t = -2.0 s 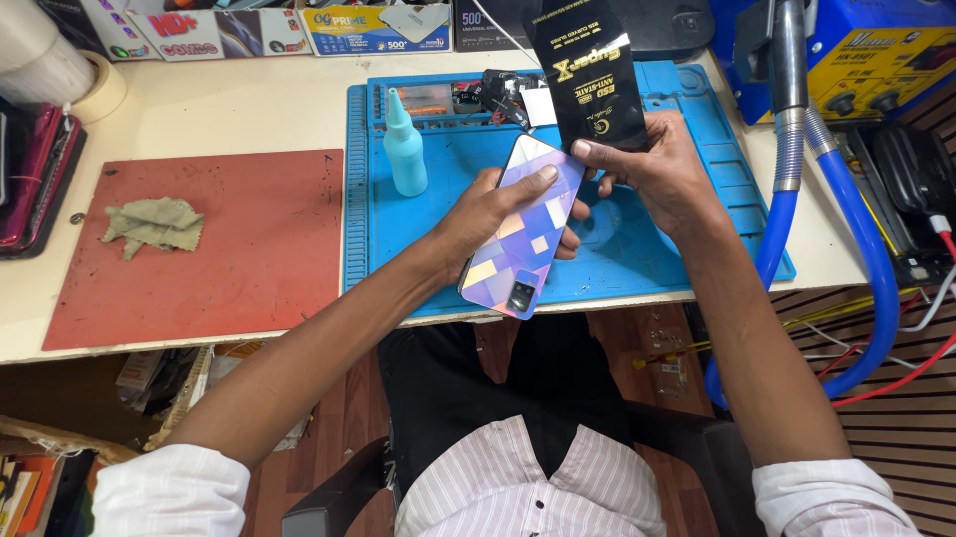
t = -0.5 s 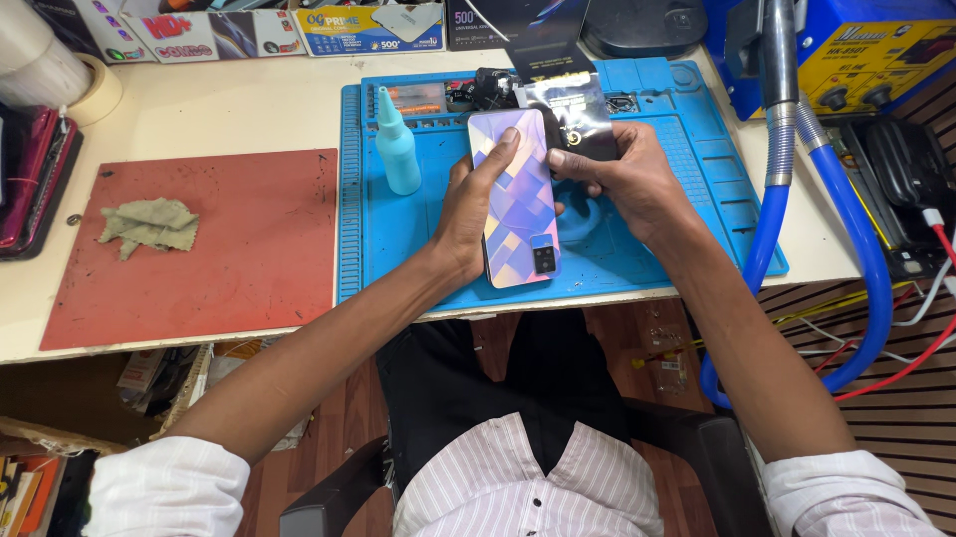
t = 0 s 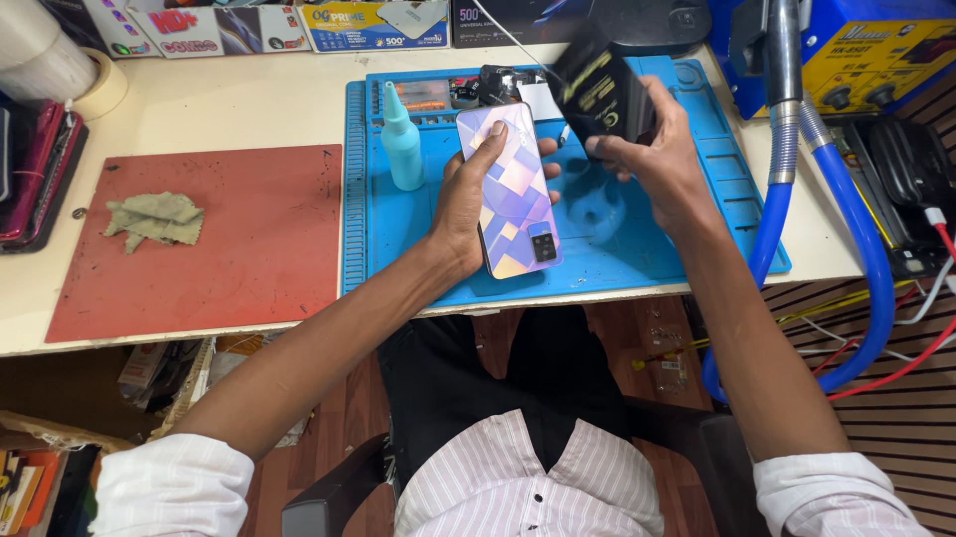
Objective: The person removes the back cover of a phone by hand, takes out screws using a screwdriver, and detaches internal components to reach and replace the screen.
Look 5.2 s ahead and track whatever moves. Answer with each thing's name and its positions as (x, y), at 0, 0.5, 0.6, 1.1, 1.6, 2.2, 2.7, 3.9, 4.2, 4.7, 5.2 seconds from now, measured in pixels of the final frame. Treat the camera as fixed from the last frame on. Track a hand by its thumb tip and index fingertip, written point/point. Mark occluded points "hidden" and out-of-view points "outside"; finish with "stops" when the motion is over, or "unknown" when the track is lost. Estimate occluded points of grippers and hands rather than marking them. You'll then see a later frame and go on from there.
smartphone body: (509, 191) (502, 194) (501, 194) (495, 171) (541, 155) (552, 190) (531, 179) (557, 195) (563, 196) (567, 197) (586, 182)
phone back cover, iridescent outside and grey inside: (509, 191) (508, 193) (507, 193) (501, 171) (548, 151) (552, 191) (530, 183) (497, 184) (501, 191) (505, 193) (519, 207)
black plastic sheet with gold lettering: (600, 92) (597, 89) (623, 101) (629, 118) stops
left hand: (501, 126)/(531, 130) (503, 127)/(536, 138) (504, 127)/(541, 144) (457, 115)/(508, 101) (415, 113)/(516, 104) (550, 171)/(572, 146) (494, 121)/(570, 152) (478, 111)/(560, 127) (484, 120)/(576, 141) (485, 124)/(552, 102) (517, 150)/(522, 126)
right hand: (585, 148)/(606, 109) (651, 110)/(683, 42) (682, 99)/(702, 38) (522, 225)/(535, 152) (603, 205)/(563, 129) (609, 184)/(566, 111) (587, 135)/(563, 101) (551, 159)/(544, 99) (597, 104)/(595, 86) (590, 110)/(567, 120) (621, 96)/(612, 100)

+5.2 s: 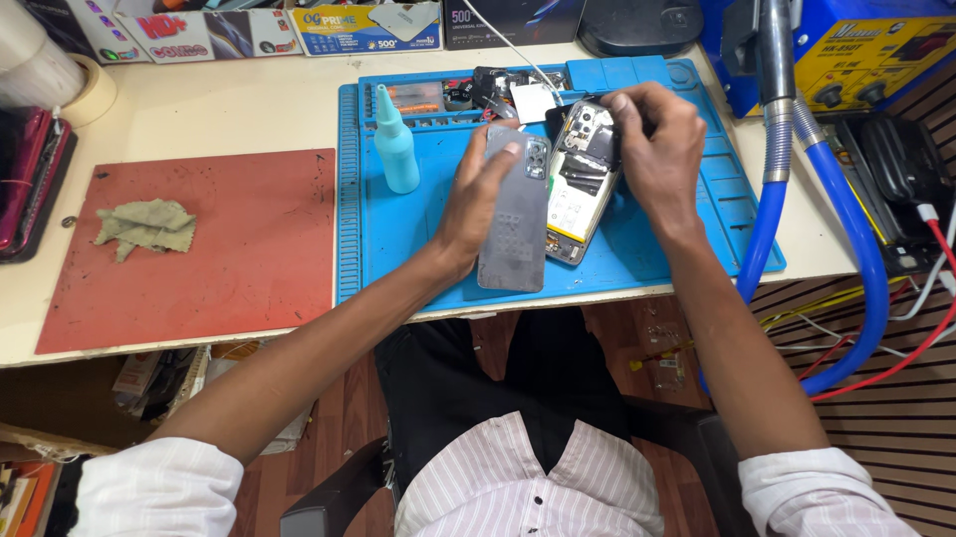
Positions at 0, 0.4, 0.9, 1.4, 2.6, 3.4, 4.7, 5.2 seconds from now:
smartphone body: (581, 183) (578, 195) (586, 216) stops
phone back cover, iridescent outside and grey inside: (514, 209) (528, 220) (522, 229) stops
silver pen-shaped electric tool: hidden hidden outside hidden hidden (562, 133) (557, 136) (556, 139)
left hand: (512, 152)/(516, 128) (547, 195)/(529, 134) (585, 213)/(586, 192) outside unknown
right hand: (615, 96)/(605, 100) (581, 132)/(595, 120) (581, 118)/(589, 113) (553, 129)/(561, 124) (593, 91)/(579, 93) (576, 145)/(548, 123) (587, 149)/(537, 130) (579, 153)/(538, 131)

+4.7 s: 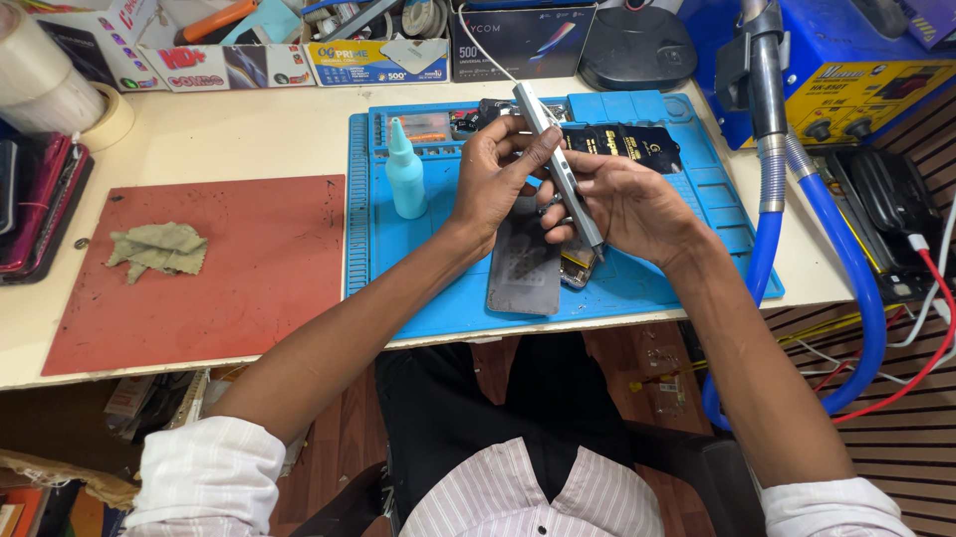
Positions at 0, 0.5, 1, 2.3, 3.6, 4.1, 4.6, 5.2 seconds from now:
silver pen-shaped electric tool: (559, 167) (558, 170) (564, 152) (281, 13) hidden hidden (278, 23) (278, 23)
silver pen-shaped electric tool: (363, 19) (363, 19) (363, 19) (363, 19) hidden (419, 38) (588, 146) (600, 124)
left hand: (559, 136)/(552, 134) (558, 138)/(550, 138) (558, 132)/(559, 130) outside unknown
right hand: (587, 179)/(539, 160) (579, 182)/(539, 161) (586, 174)/(547, 141) (651, 132)/(561, 143) (559, 160)/(555, 171) (580, 140)/(565, 142) (590, 157)/(561, 127) (613, 129)/(573, 118)

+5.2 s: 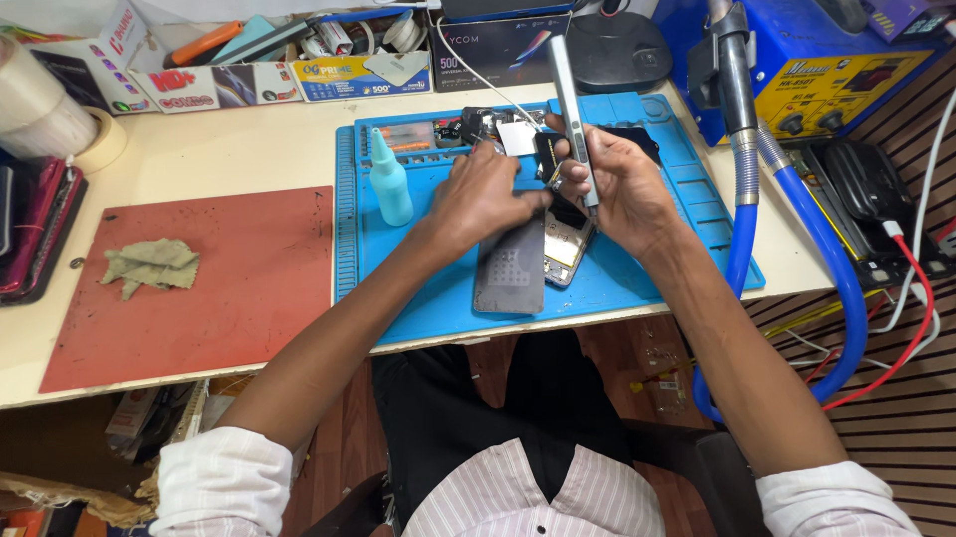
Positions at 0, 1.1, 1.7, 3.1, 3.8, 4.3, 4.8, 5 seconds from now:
phone back cover, iridescent outside and grey inside: (511, 255) (499, 227) (504, 225) (511, 237) (510, 238) (502, 266) (498, 275) (498, 276)
silver pen-shaped electric tool: (575, 127) (631, 119) (629, 118) (643, 116) (645, 116) (618, 119) (605, 126) (602, 128)
left hand: (548, 208)/(513, 178) (536, 203)/(536, 161) (533, 178)/(540, 151) (475, 139)/(544, 157) (473, 140)/(548, 155) (511, 140)/(547, 180) (520, 148)/(576, 215) (519, 150)/(569, 200)
right hand: (590, 131)/(552, 122) (621, 115)/(613, 116) (605, 120)/(609, 113) (612, 122)/(622, 109) (614, 121)/(624, 110) (599, 127)/(599, 107) (589, 135)/(589, 118) (584, 138)/(584, 123)

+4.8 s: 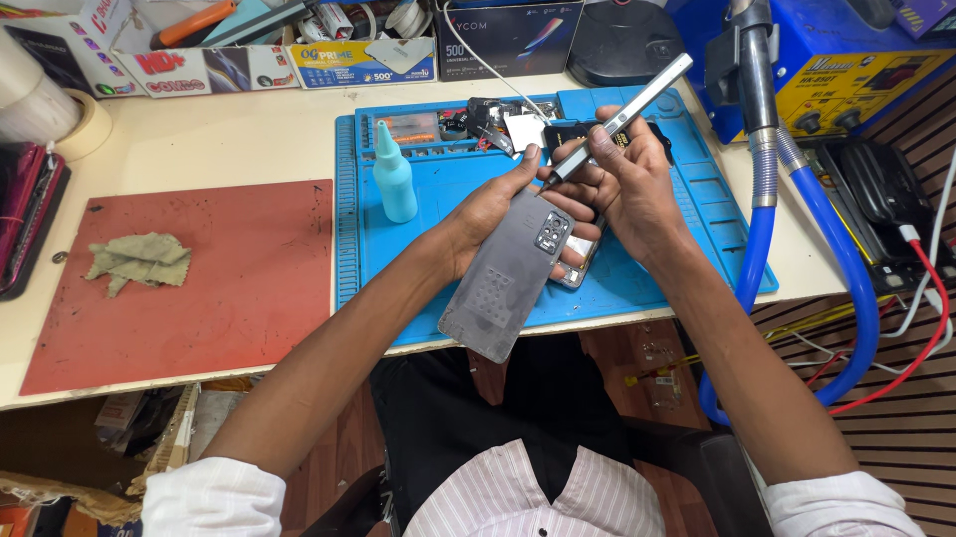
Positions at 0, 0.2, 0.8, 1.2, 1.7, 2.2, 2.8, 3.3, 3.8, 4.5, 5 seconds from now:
left hand: (530, 142)/(585, 213) (529, 145)/(577, 197) (531, 150)/(572, 189) (532, 150)/(578, 198) (534, 153)/(580, 201) (536, 154)/(578, 199) (538, 156)/(585, 215) (532, 151)/(575, 188) (545, 162)/(584, 216) (544, 198)/(573, 207) (547, 200)/(554, 199)

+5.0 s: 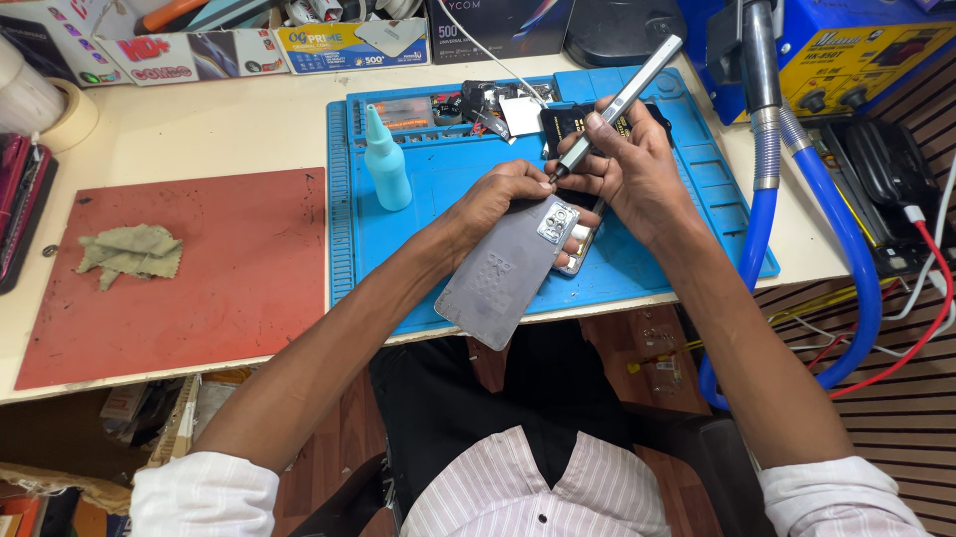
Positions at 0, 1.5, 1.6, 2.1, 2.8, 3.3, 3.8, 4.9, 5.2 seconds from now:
left hand: (548, 182)/(555, 181) (541, 183)/(554, 174) (543, 185)/(554, 175) (535, 168)/(571, 193) (541, 172)/(564, 177) (551, 180)/(552, 172) stops

